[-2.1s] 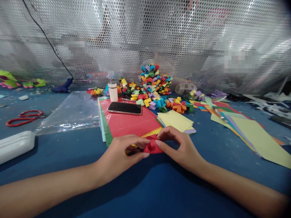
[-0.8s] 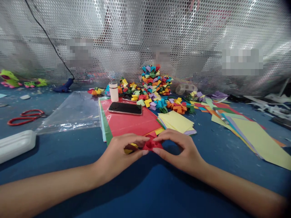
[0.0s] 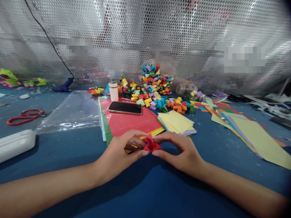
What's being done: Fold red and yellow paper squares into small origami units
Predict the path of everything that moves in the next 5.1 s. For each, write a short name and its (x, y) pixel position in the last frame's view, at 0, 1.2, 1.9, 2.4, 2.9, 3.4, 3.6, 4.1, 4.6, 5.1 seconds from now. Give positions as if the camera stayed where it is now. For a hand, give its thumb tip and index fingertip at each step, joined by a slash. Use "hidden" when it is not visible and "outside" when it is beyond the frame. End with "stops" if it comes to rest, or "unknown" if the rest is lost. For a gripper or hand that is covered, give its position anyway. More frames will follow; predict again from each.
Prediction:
red origami paper: (152, 145) (152, 152) (152, 148) (148, 144) (151, 147) (151, 149) (150, 150) (150, 153) (153, 145) (153, 146)
left hand: (148, 153)/(149, 138) (148, 157)/(153, 149) (150, 155)/(148, 151) (149, 155)/(149, 152) (149, 153)/(147, 154) (151, 153)/(145, 145) (152, 157)/(145, 148) (151, 156)/(146, 150) (145, 137)/(142, 134) (149, 149)/(141, 139)
right hand: (154, 152)/(152, 140) (152, 155)/(152, 150) (152, 155)/(153, 144) (155, 151)/(148, 152) (153, 156)/(151, 142) (156, 155)/(150, 143) (155, 155)/(150, 146) (155, 156)/(152, 152) (158, 149)/(159, 143) (159, 151)/(158, 146)

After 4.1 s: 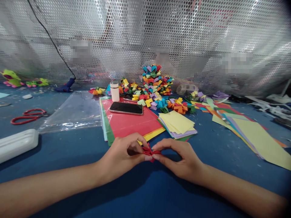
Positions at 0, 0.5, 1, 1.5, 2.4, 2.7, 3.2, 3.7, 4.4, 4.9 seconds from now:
red origami paper: (151, 153) (154, 145) (154, 146) (154, 146) (152, 146) (153, 151) (148, 150) (151, 146) (152, 150) (152, 152)
left hand: (152, 156)/(147, 150) (146, 137)/(143, 134) (151, 148)/(142, 139) (151, 151)/(140, 142) (148, 147)/(152, 135) (151, 151)/(150, 143) (143, 147)/(151, 144) (148, 147)/(149, 137) (151, 148)/(154, 142) (152, 150)/(154, 149)
right hand: (156, 156)/(153, 152) (159, 149)/(160, 143) (160, 151)/(159, 146) (158, 149)/(158, 144) (155, 148)/(155, 145) (158, 154)/(156, 153) (157, 153)/(151, 154) (162, 146)/(156, 148) (157, 149)/(155, 148) (155, 149)/(157, 148)

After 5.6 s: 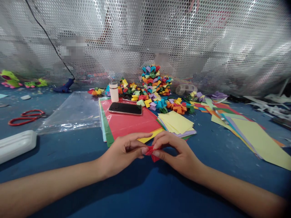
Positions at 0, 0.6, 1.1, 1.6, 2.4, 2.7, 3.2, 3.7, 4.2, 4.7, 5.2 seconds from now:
red origami paper: (152, 153) (150, 153) (151, 153) (151, 154) (150, 150) (150, 143) (151, 148) (153, 141) (150, 151) (148, 153) (146, 144)
left hand: (149, 150)/(152, 135) (153, 160)/(152, 136) (149, 152)/(151, 138) (149, 150)/(146, 141) (153, 157)/(153, 142) (153, 155)/(149, 144) (150, 151)/(146, 140) (149, 146)/(145, 145) (148, 145)/(145, 147) (148, 144)/(143, 149) (151, 154)/(141, 154)
right hand: (154, 152)/(155, 151) (151, 153)/(156, 155) (153, 151)/(152, 147) (151, 152)/(151, 147) (153, 150)/(157, 156) (153, 144)/(156, 150) (150, 148)/(154, 151) (152, 144)/(157, 146) (150, 150)/(153, 152) (149, 149)/(152, 153) (150, 142)/(153, 149)

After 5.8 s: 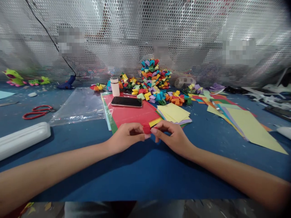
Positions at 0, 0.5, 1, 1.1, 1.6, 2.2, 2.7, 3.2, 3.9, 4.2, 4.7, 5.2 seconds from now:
red origami paper: (147, 129) (151, 132) (151, 125) (151, 122) (160, 87) (144, 100) stops
yellow paper square: (176, 112) (176, 112) (176, 112) (176, 112) (176, 112) (170, 110) (167, 100) (141, 119) (139, 113) (140, 113) (141, 117) (141, 118)
left hand: (150, 136)/(144, 138) (152, 140)/(145, 141) (150, 131)/(146, 135) (149, 130)/(145, 132) (148, 125)/(144, 130) (143, 121)/(142, 129) (144, 121)/(148, 120) (138, 115)/(140, 116) (137, 117)/(140, 112) (137, 115)/(141, 108) (141, 123)/(141, 114) (141, 122)/(141, 115)
right hand: (151, 130)/(153, 135) (150, 133)/(154, 137) (143, 123)/(148, 127) (139, 121)/(147, 128) (152, 99)/(153, 106) (167, 115)/(171, 109) (168, 105)/(167, 97) (146, 131)/(143, 111) (147, 122)/(146, 121) (149, 118)/(150, 122) (149, 118)/(153, 108) (149, 117)/(151, 112)

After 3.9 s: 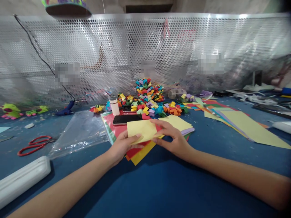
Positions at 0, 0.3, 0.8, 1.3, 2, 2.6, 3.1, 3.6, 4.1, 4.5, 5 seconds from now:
yellow paper square: (144, 131) (145, 130) (146, 134) (146, 135) (147, 136) (150, 128) (148, 132) (143, 133) (141, 134) (142, 133) (143, 128)
left hand: (143, 135)/(143, 130) (143, 134)/(144, 125) (147, 141)/(145, 131) (148, 140)/(145, 132) (147, 139)/(144, 132) (142, 131)/(146, 133) (145, 133)/(150, 148) (145, 132)/(148, 149) (147, 135)/(149, 153) (149, 138)/(147, 156) (150, 141)/(147, 151)
right hand: (153, 139)/(152, 139) (154, 135)/(155, 138) (154, 135)/(155, 123) (154, 134)/(154, 128) (155, 129)/(156, 131) (158, 124)/(159, 126) (157, 126)/(157, 129) (153, 138)/(156, 136) (153, 139)/(157, 141) (153, 138)/(157, 141) (153, 136)/(158, 139)

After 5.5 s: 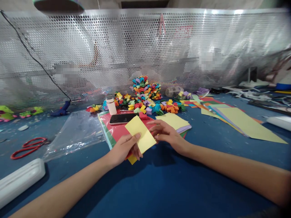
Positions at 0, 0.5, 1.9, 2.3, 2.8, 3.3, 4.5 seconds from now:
yellow paper square: (140, 134) (142, 135) (148, 136) (146, 134) (146, 137) (143, 133) (144, 134)
left hand: (143, 133)/(141, 151) (143, 134)/(142, 148) (146, 140)/(145, 149) (145, 140)/(143, 149) (147, 142)/(145, 149) (147, 140)/(143, 151) (147, 142)/(147, 149)
right hand: (154, 137)/(148, 125) (149, 144)/(148, 144) (152, 131)/(153, 123) (150, 135)/(149, 122) (149, 142)/(145, 126) (150, 141)/(145, 123) (152, 138)/(146, 122)

